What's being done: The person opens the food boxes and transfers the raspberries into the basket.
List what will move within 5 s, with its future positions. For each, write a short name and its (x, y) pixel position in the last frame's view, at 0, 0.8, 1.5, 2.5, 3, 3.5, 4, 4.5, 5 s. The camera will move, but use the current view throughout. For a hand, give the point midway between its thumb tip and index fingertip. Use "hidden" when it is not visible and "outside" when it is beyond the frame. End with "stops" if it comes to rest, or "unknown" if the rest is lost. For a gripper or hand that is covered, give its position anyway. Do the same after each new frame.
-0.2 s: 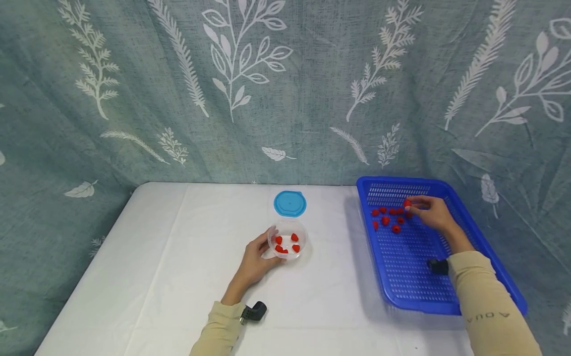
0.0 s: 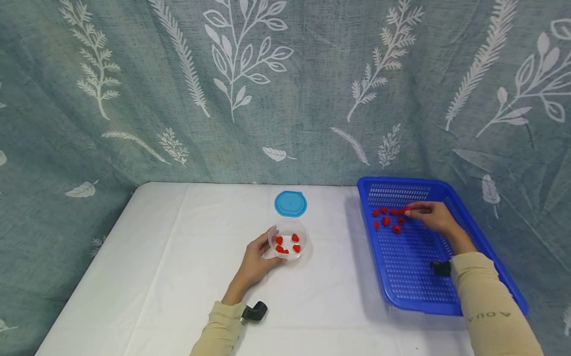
red raspberry: (408, 209) (410, 222) hidden (409, 224) stops
right hand: (409, 209) (411, 221) (381, 195) (296, 241) (293, 246) (293, 249) (294, 250) (293, 248) (293, 243)

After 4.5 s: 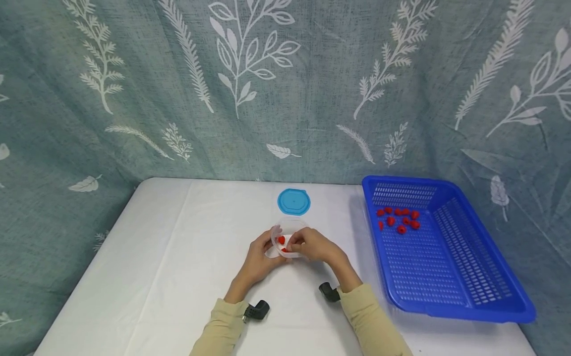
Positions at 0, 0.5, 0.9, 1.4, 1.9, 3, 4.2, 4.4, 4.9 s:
red raspberry: (289, 248) (290, 243) (294, 238) (321, 213) (377, 179) (384, 201) (378, 207) hidden hidden
right hand: (296, 247) (296, 242) (299, 237) (325, 212) (378, 179) (385, 199) (379, 204) (380, 192) (341, 199)

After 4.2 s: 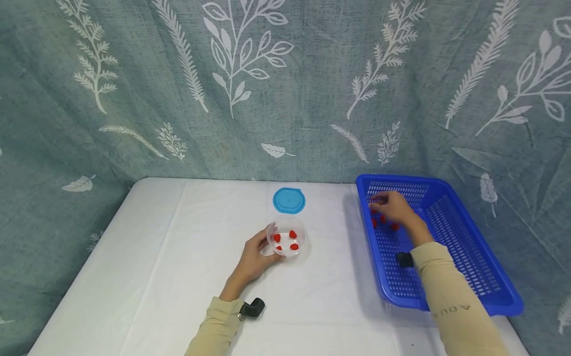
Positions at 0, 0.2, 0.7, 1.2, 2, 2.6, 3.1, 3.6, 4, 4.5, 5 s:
red raspberry: (294, 247) (294, 247) (294, 247) (294, 247) (294, 247) (285, 248) (285, 247) (286, 247) (286, 242) (292, 238) (297, 232)
right hand: (373, 202) (374, 190) (335, 197) (296, 232) (297, 243) (293, 247) (293, 246) (294, 245) (293, 241) (296, 236) (300, 231)

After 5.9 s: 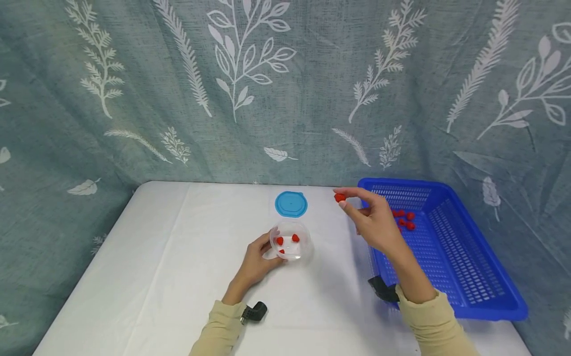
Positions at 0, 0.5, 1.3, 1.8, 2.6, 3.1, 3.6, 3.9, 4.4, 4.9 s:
red raspberry: (340, 198) (374, 180) (373, 197) (372, 207) hidden hidden hidden hidden hidden hidden
right hand: (341, 197) (377, 180) (378, 196) (374, 206) (377, 198) (375, 170) (325, 205) (302, 231) (295, 237) (296, 237)

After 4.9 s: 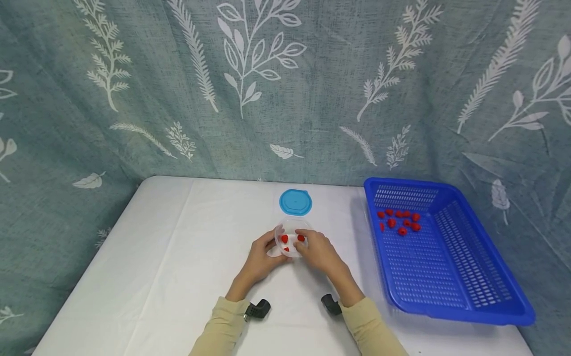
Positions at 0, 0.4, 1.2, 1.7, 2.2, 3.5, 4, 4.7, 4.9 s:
red raspberry: (301, 238) (298, 239) (294, 245) (292, 248) (294, 245) (303, 232) (322, 225) (387, 190) (400, 189)
right hand: (301, 235) (300, 237) (300, 249) (300, 248) (301, 242) (309, 231) (326, 226) (389, 193) (400, 191)

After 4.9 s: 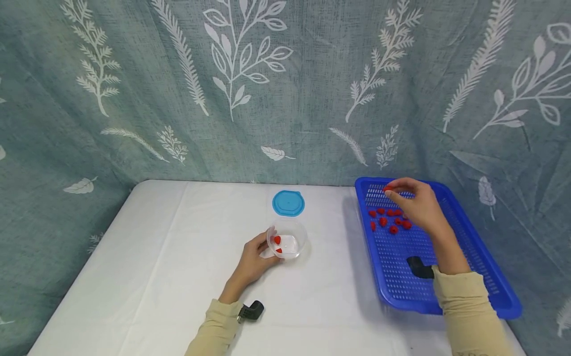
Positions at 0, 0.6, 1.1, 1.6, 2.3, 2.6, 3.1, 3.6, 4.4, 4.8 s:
red raspberry: (388, 188) (399, 213) (398, 222) (401, 227) stops
right hand: (389, 190) (401, 215) (399, 220) (389, 203) (331, 222) (302, 238) (288, 243) stops

